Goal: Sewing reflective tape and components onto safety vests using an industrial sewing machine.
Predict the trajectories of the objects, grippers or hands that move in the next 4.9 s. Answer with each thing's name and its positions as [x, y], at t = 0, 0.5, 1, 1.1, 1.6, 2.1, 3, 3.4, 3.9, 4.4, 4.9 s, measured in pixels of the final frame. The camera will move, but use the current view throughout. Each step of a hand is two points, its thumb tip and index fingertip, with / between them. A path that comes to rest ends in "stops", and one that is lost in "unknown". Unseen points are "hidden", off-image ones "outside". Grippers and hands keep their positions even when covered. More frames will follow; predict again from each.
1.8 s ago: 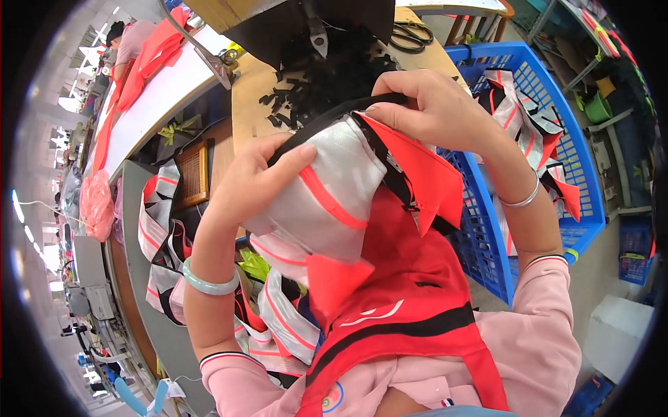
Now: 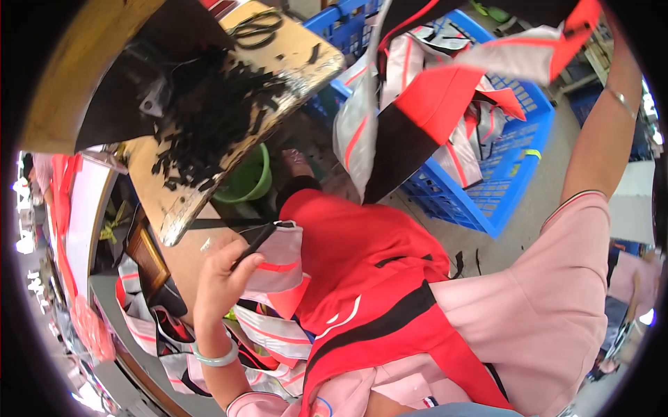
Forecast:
grey and neon-red vest piece with black trim: [273, 271] [285, 280] [311, 250] [309, 260] [321, 269] [302, 283] [245, 234] [242, 216] [237, 209] [234, 206] [228, 203]
left hand: [262, 260]/[249, 259] [286, 221]/[261, 226] [286, 277]/[276, 248] [291, 282]/[278, 263] [278, 234]/[273, 218] [270, 238]/[264, 228] [198, 166]/[201, 161] [190, 143]/[192, 138] [179, 132]/[186, 130] [172, 131]/[180, 128] [160, 136]/[168, 136]

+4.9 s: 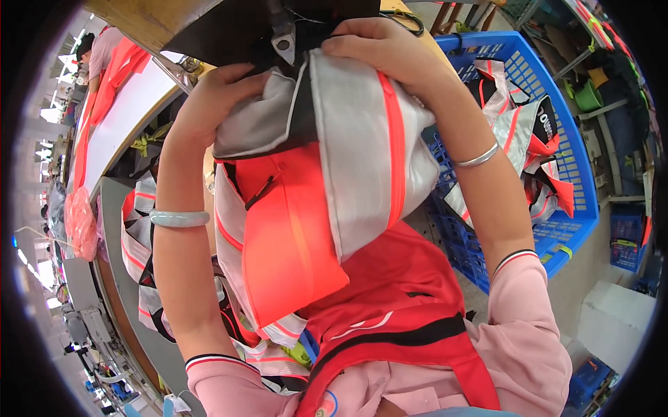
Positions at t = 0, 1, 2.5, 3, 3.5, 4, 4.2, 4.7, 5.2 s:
grey and neon-red vest piece with black trim: [313, 182] [367, 271] [330, 192] [324, 260] [367, 262] [357, 211] [344, 191] [331, 170] [328, 165]
left hand: [269, 79]/[272, 82] [332, 232]/[321, 214] [246, 83]/[253, 80] [396, 189]/[384, 191] [326, 218]/[331, 198] [296, 144]/[295, 140] [289, 118]/[288, 118] [278, 89]/[280, 88] unknown
right hand: [324, 55]/[328, 58] [387, 189]/[393, 174] [348, 62]/[360, 61] [360, 234]/[355, 221] [388, 218]/[392, 192] [361, 143]/[369, 115] [341, 114]/[360, 91] [322, 87]/[341, 77] [319, 75]/[330, 66]

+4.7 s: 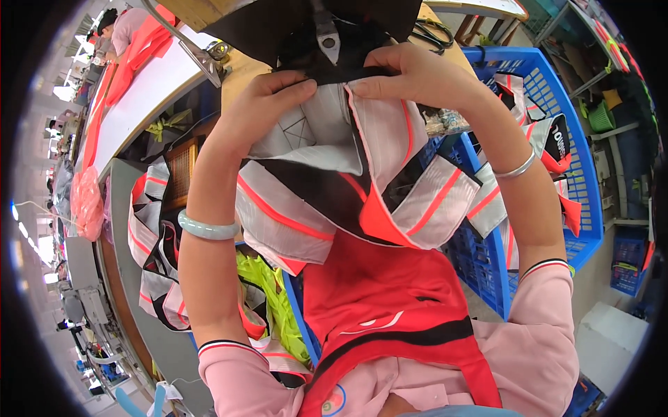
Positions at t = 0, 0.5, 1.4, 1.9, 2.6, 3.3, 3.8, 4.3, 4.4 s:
grey and neon-red vest piece with black trim: [360, 172] [358, 166] [421, 286] [438, 265] [420, 201] [418, 176] [499, 228] [538, 217] [538, 217]
grey and neon-red vest piece with black trim: [282, 229] [282, 229] [282, 229] [331, 269] [292, 184] [294, 165] [283, 207] [346, 279] [331, 289]
right hand: [356, 90]/[372, 81] [354, 77]/[363, 69] [377, 248]/[362, 234] [426, 203]/[439, 182] [371, 91]/[389, 82] [366, 64]/[380, 57] unknown

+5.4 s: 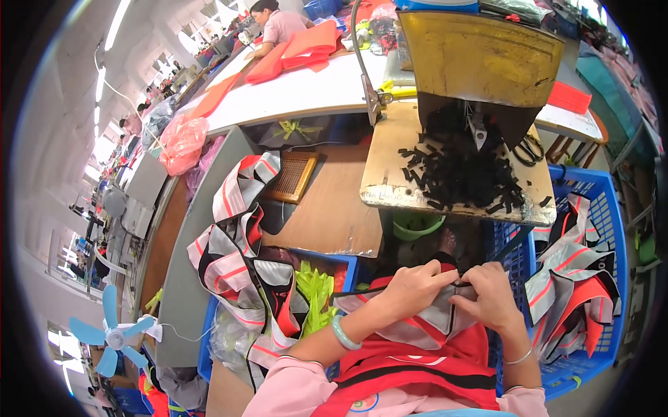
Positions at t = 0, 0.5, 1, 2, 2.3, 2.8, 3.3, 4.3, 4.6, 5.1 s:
grey and neon-red vest piece with black trim: [412, 318] [423, 326] [419, 322] [458, 239] [456, 229] [453, 221] [455, 216] [460, 288] [477, 301] [458, 256]
left hand: [441, 283]/[453, 275] [443, 293]/[446, 287] [442, 304]/[442, 296] [462, 188]/[454, 187] [464, 168]/[460, 168] [462, 158]/[456, 154] [464, 149]/[462, 148] [449, 273]/[447, 259] [449, 255]/[458, 242] [448, 181]/[440, 176]
right hand: [455, 299]/[466, 282] [455, 302]/[459, 290] [450, 307]/[455, 300] [486, 194]/[487, 184] [485, 177]/[482, 169] [480, 166]/[480, 158] [482, 155]/[481, 155] [475, 265]/[479, 262] [497, 250]/[502, 244] [493, 186]/[496, 186]

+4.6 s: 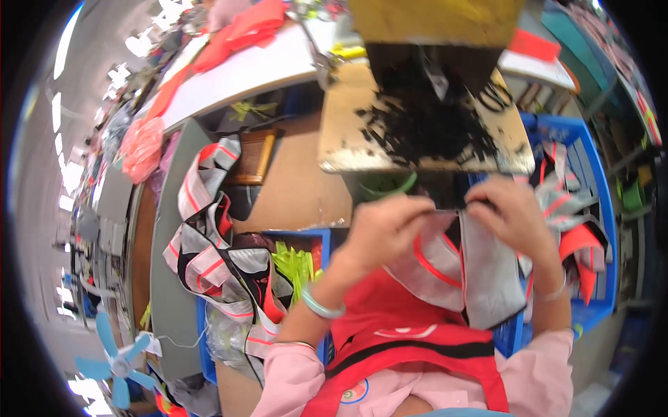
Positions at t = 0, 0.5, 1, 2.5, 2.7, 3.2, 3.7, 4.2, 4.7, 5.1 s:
grey and neon-red vest piece with black trim: [459, 266] [429, 219] [426, 198] [412, 215] [409, 216] [400, 245] [459, 248] [422, 234] [429, 192] [423, 176]
left hand: [421, 218]/[429, 204] [408, 138]/[400, 135] [403, 113]/[403, 114] [351, 139]/[358, 133] [346, 167]/[354, 150] [433, 232]/[434, 226] [419, 247]/[435, 228] [423, 197]/[423, 183] [412, 144]/[410, 138] [407, 123]/[405, 115]
right hand: [473, 208]/[478, 201] [459, 138]/[463, 138] [449, 115]/[450, 117] [522, 164]/[520, 170] [533, 199]/[532, 200] [415, 246]/[423, 197] [482, 248]/[492, 240] [462, 200]/[464, 190] [459, 145]/[464, 143] [450, 124]/[452, 128]

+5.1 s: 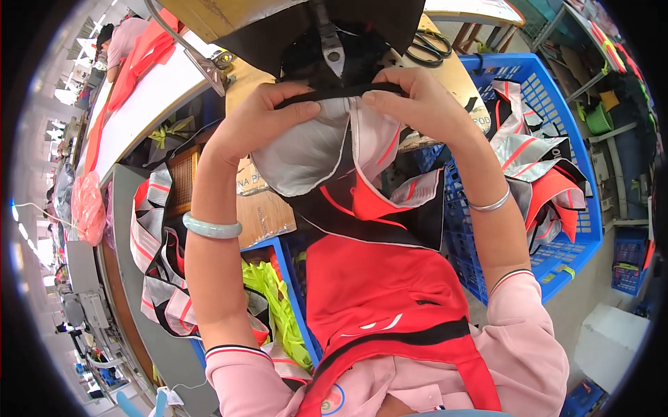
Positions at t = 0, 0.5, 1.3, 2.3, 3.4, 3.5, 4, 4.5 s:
grey and neon-red vest piece with black trim: [350, 172] [348, 164] [377, 264] [398, 207] [397, 168] [411, 158] [533, 195] [542, 174]
left hand: [315, 112]/[314, 99] [306, 94]/[304, 82] [369, 197]/[377, 176] [323, 115]/[324, 119] [316, 64]/[316, 75] [292, 60]/[294, 71] [284, 260]/[287, 262] [243, 299]/[235, 305]
right hand: [369, 100]/[375, 101] [362, 84]/[369, 92] [411, 220]/[408, 161] [412, 142]/[407, 129] [412, 96]/[409, 90] [429, 90]/[424, 86] [581, 176]/[578, 158] [572, 179]/[579, 161]

